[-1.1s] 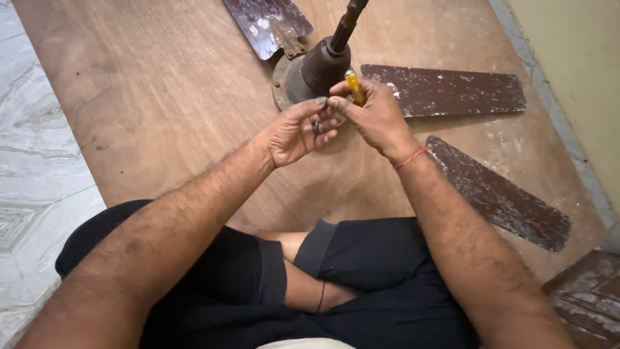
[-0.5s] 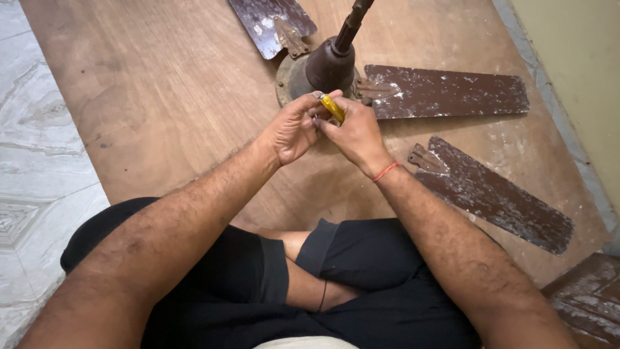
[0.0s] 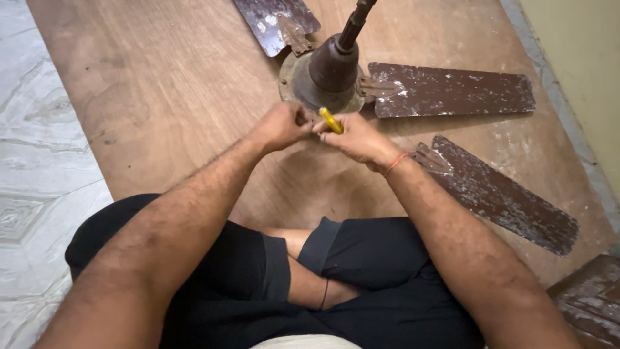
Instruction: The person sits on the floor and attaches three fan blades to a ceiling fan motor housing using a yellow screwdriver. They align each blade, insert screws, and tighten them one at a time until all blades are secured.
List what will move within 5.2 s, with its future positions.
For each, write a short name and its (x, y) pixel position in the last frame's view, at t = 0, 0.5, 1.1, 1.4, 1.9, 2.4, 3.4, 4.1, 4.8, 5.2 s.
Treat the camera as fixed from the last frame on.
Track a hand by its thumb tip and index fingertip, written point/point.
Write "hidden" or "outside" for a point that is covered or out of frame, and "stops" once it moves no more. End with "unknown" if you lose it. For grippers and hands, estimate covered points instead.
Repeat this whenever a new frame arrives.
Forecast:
yellow screwdriver: (331, 121) (298, 154) (294, 159) (293, 160) (294, 160) (294, 162) (294, 164) (298, 159) (355, 103) (359, 102)
left hand: (310, 127)/(304, 123) (283, 164)/(278, 163) (278, 167)/(284, 163) (276, 170)/(286, 158) (277, 171)/(282, 163) (278, 172)/(280, 166) (277, 167)/(279, 166) (277, 171)/(277, 167) (270, 82)/(277, 90) (278, 88)/(286, 98)
right hand: (323, 140)/(315, 136) (299, 165)/(302, 155) (297, 171)/(293, 159) (297, 172)/(292, 160) (298, 172)/(295, 160) (296, 173)/(294, 162) (297, 174)/(296, 163) (297, 176)/(300, 160) (341, 115)/(346, 119) (344, 109)/(345, 112)

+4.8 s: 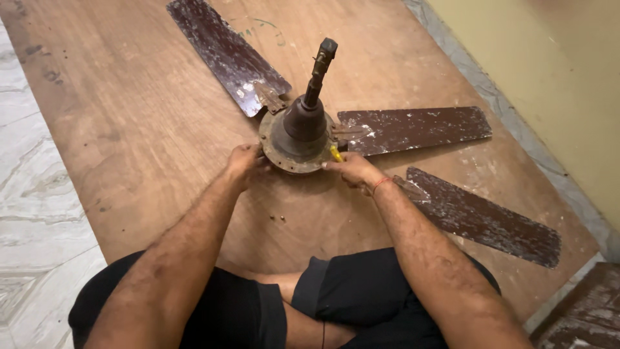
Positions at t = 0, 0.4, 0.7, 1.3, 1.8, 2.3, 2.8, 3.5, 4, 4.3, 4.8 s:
yellow screwdriver: (336, 154) (339, 153) (343, 149) (346, 148) (367, 146) (407, 174) (379, 166) (345, 153) (375, 149) (384, 159) (386, 161)
single brown fan blade: (481, 217) (481, 217) (481, 217) (481, 217) (481, 217) (490, 225) (434, 216) (406, 201) (404, 199) (408, 206) (404, 211)
left hand: (259, 141)/(266, 147) (267, 146)/(274, 153) (273, 156)/(279, 156) (284, 171)/(292, 171) (289, 178)/(295, 172) (293, 178)/(302, 178) (297, 178)/(305, 179) (296, 179)/(306, 181) (299, 181)/(306, 183) (301, 181)/(308, 184) (304, 181)/(312, 185)
right hand: (324, 166)/(330, 169) (326, 161)/(328, 162) (332, 158)/(334, 160) (334, 157)/(338, 156) (363, 161)/(368, 155) (405, 187)/(408, 178) (374, 176)/(379, 171) (337, 162)/(342, 155) (368, 156)/(373, 150) (375, 166)/(383, 168) (378, 168)/(387, 179)

